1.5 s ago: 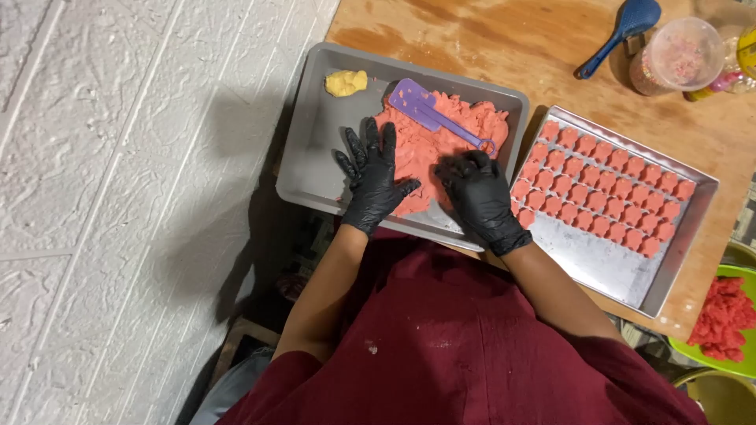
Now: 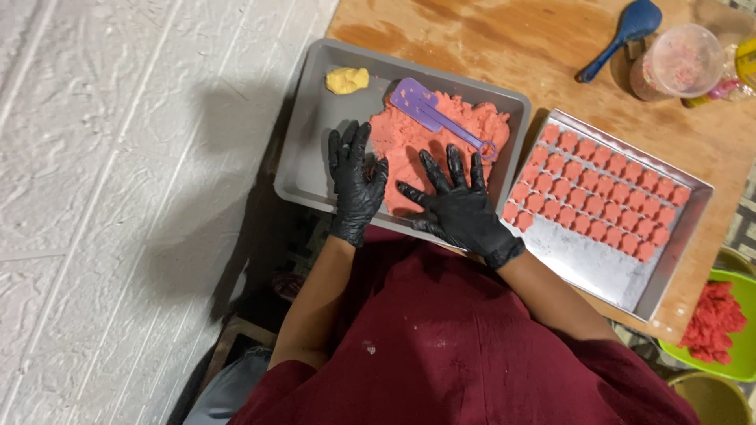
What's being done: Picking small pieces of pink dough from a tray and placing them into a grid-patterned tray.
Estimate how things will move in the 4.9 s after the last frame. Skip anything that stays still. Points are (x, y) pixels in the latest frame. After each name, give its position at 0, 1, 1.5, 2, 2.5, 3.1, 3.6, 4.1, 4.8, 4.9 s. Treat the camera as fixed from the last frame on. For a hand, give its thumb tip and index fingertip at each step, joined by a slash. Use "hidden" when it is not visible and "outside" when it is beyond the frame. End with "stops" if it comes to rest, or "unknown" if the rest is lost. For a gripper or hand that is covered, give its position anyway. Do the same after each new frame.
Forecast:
right hand: (407, 223)/(399, 183) (414, 195)/(418, 191) (434, 209)/(418, 194) (435, 211)/(416, 187) (435, 206)/(406, 187) (433, 200)/(411, 177) (445, 197)/(418, 174) (431, 200)/(434, 178) (426, 211)/(426, 192) (443, 207)/(410, 187)

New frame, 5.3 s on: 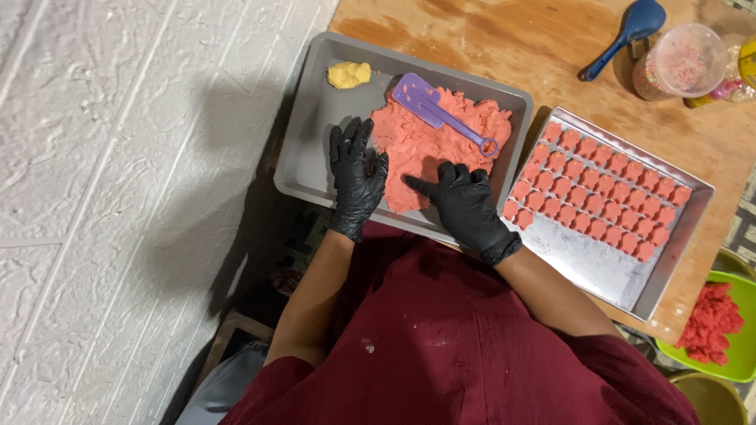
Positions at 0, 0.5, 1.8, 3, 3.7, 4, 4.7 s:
small metal cookie cutter: (416, 185) (416, 185) (425, 185) (434, 186) (431, 191) (433, 185) (424, 185)
flower-shaped pink dough piece: (416, 185) (416, 185) hidden (433, 186) (430, 192) (434, 185) (424, 185)
left hand: (386, 151)/(371, 119) (387, 150)/(369, 119) (416, 191)/(425, 168) (439, 186)/(436, 167) (436, 205)/(426, 171) (445, 199)/(428, 162) (437, 216)/(434, 175)
right hand: (443, 187)/(408, 173) (426, 194)/(421, 163) (427, 198)/(428, 181) (445, 180)/(443, 176) (437, 187)/(428, 175) (436, 194)/(441, 173) (455, 185)/(445, 163)

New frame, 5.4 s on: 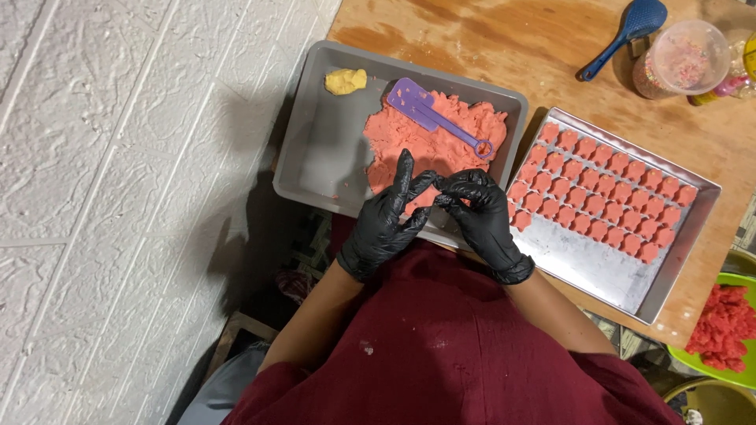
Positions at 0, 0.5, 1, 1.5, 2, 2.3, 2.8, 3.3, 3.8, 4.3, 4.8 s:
small metal cookie cutter: (426, 196) (403, 172) (443, 192) (448, 184) (439, 179) (417, 171) (462, 186) (591, 256) (585, 253) (568, 248) (560, 240)
flower-shaped pink dough piece: (426, 196) (402, 172) (443, 192) (448, 184) (439, 179) (409, 171) (461, 184) (591, 256) (585, 253) (568, 248) (560, 240)
left hand: (442, 210)/(405, 169) (405, 185)/(366, 135) (440, 203)/(414, 141) (452, 194)/(441, 164) (456, 188)/(441, 154) (408, 177)/(419, 157) (468, 190)/(471, 168) (594, 276)/(601, 237) (591, 270)/(593, 233) (574, 261)/(596, 210) (552, 248)/(592, 209)
right hand: (438, 196)/(445, 185) (455, 196)/(442, 175) (453, 191)/(446, 165) (460, 191)/(466, 176) (462, 185)/(461, 182) (447, 202)/(446, 170) (499, 213)/(515, 188) (588, 270)/(618, 241) (586, 271)/(613, 242) (563, 265)/(594, 233) (570, 258)/(588, 230)

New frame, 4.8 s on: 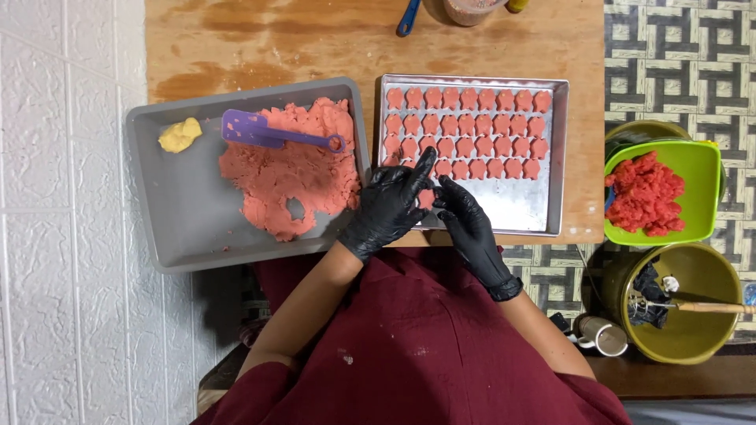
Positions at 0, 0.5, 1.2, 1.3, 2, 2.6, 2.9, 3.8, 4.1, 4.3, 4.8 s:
small metal cookie cutter: (426, 198) (376, 176) (333, 180) (334, 183) (331, 188) (332, 187) (381, 191) (405, 188) stops
flower-shaped pink dough piece: (426, 198) (376, 176) (333, 180) (334, 183) (331, 188) (332, 187) (381, 191) (405, 188) stops
left hand: (427, 207)/(433, 159) (383, 181)/(367, 145) (352, 183)/(297, 158) (351, 187)/(296, 162) (354, 188)/(299, 160) (354, 189)/(312, 161) (393, 205)/(385, 168) (404, 200)/(400, 146) stops
right hand: (443, 210)/(447, 178) (425, 201)/(426, 177) (402, 200)/(419, 189) (417, 208)/(398, 176) (408, 222)/(388, 196) (402, 210)/(399, 195) (440, 194)/(443, 188) (439, 184)/(449, 168) (436, 178)/(446, 166) (440, 175)/(448, 166) (474, 179)/(476, 173)

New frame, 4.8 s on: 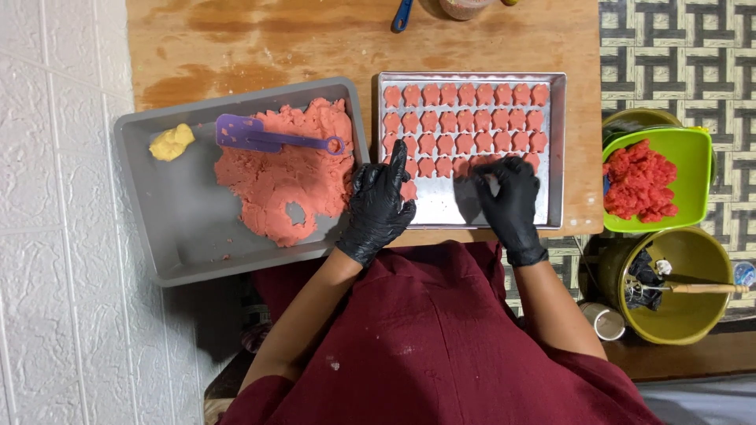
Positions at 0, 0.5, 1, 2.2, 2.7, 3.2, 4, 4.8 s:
small metal cookie cutter: (408, 190) (406, 188) (418, 195) (428, 192) stops
flower-shaped pink dough piece: (408, 190) (406, 188) (418, 195) (427, 192) (428, 190) (430, 190) (430, 192) hidden
left hand: (411, 202)/(403, 147) (408, 199)/(401, 150) (414, 203)/(425, 153) (421, 205)/(441, 152) (423, 199)/(442, 150) (433, 194)/(444, 148) (427, 200)/(440, 153) (435, 197)/(445, 152)
right hand: (477, 177)/(479, 170) (445, 198)/(444, 166) (447, 230)/(445, 223) (435, 225)/(436, 210) (438, 219)/(429, 197) (447, 207)/(447, 188) (439, 206)/(438, 193) (436, 209)/(435, 193)

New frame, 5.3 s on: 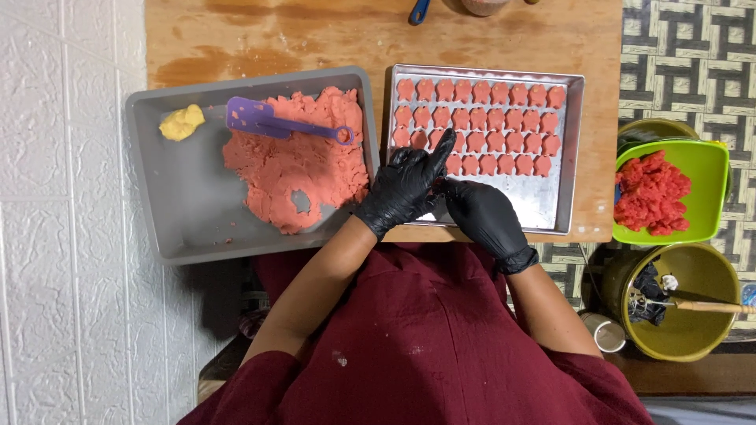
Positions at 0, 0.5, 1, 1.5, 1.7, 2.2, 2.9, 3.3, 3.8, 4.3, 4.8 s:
small metal cookie cutter: (438, 187) hidden hidden hidden hidden (391, 166) (353, 178) (352, 179) (349, 175) (259, 214) (238, 230)
left hand: (435, 195)/(449, 140) (438, 189)/(453, 144) (434, 194)/(452, 145) (437, 195)/(452, 149) (437, 194)/(456, 150) (395, 182)/(398, 142) (373, 178)/(348, 132) (368, 179)/(342, 129) (367, 175)/(349, 139) (271, 219)/(247, 183) (253, 228)/(213, 200)
right hand: (446, 202)/(443, 188) (444, 207)/(443, 191) (444, 210)/(443, 190) (441, 213)/(440, 191) (440, 208)/(440, 185) (446, 207)/(452, 185) (425, 200)/(439, 179) (432, 203)/(440, 189) (433, 199)/(443, 187) (374, 207)/(369, 192) (320, 217)/(299, 202)

